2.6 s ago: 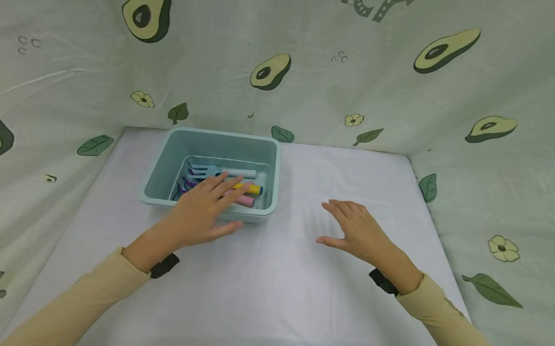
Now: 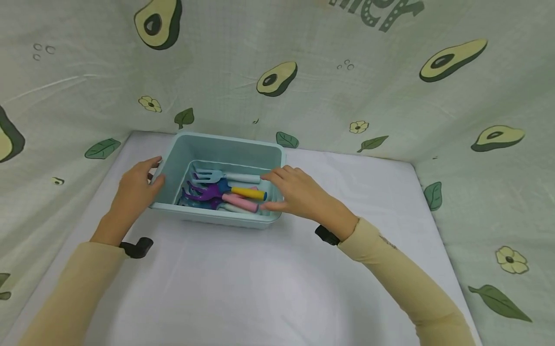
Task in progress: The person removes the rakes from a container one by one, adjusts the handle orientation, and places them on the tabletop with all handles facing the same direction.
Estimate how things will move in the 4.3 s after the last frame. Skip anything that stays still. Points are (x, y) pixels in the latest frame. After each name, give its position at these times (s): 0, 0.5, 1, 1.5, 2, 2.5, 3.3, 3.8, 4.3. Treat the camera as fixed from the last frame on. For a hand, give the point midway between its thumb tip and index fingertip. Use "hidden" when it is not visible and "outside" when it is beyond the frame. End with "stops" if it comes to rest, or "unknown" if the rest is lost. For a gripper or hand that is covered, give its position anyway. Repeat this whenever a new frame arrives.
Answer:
right hand: (262, 194) (256, 189) (252, 183) (241, 178) (230, 179) (230, 183) (233, 195) (242, 191) (238, 186)

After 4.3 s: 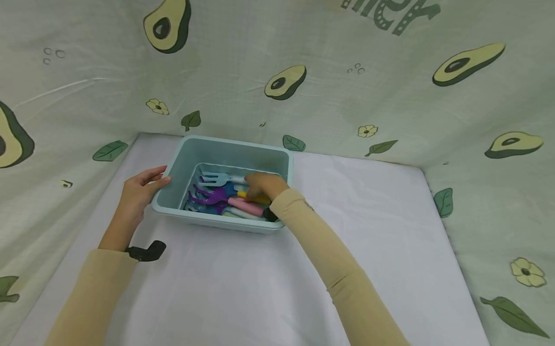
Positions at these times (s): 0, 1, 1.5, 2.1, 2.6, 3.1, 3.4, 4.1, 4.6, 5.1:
light blue toy rake: (233, 179) (237, 182) (236, 187) (234, 184) (238, 178) (246, 173) (259, 171) (309, 180) (327, 192) (321, 203)
right hand: (244, 190) (241, 190) (239, 191) (240, 190) (242, 181) (251, 179) (265, 178) (315, 189) (333, 199) (326, 211)

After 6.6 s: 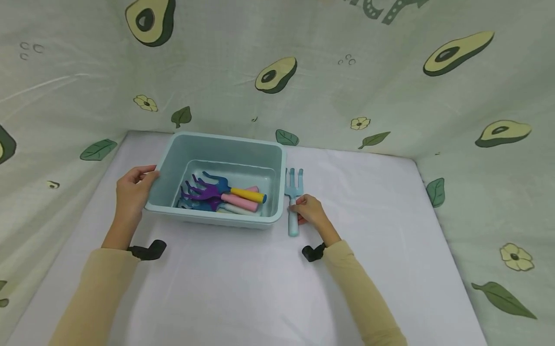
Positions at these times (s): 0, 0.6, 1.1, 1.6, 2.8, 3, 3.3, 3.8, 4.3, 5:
right hand: (294, 208) (291, 208) (291, 208) (293, 207) (291, 176) (282, 172) (268, 168) (248, 170) (231, 176) (223, 190)

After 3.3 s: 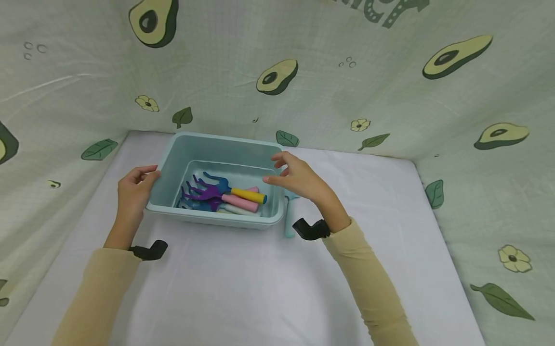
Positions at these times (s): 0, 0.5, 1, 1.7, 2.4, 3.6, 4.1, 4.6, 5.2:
right hand: (269, 169) (249, 171) (232, 176) (224, 190) (227, 203) (227, 212) (229, 216) (229, 212) (230, 203)

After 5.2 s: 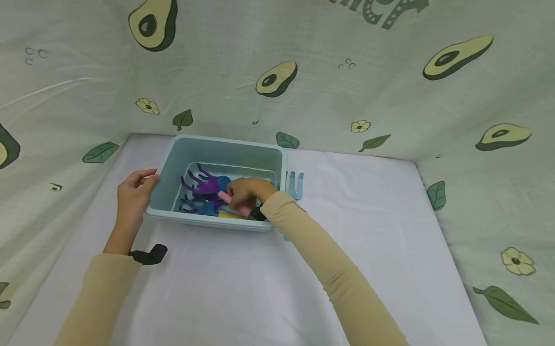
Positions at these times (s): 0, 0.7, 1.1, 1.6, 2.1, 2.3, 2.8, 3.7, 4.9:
purple rake with pink handle: (220, 194) (222, 190) (222, 185) (228, 171) (257, 170) (277, 175) (305, 187) (317, 206) (314, 207)
right hand: (229, 205) (232, 201) (229, 198) (236, 186) (268, 188) (286, 194) (309, 206) (321, 223) (317, 225)

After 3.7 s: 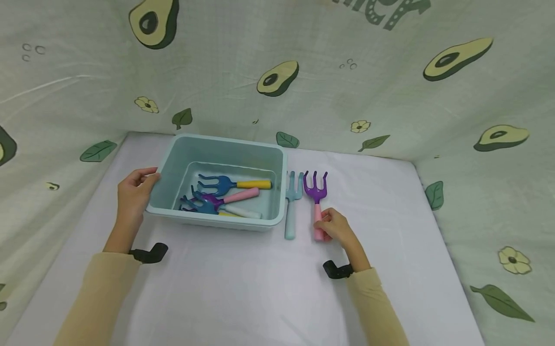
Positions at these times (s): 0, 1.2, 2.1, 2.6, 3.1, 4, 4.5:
right hand: (321, 223) (318, 224) (318, 225) (321, 222) (324, 211) (287, 180) (250, 179)

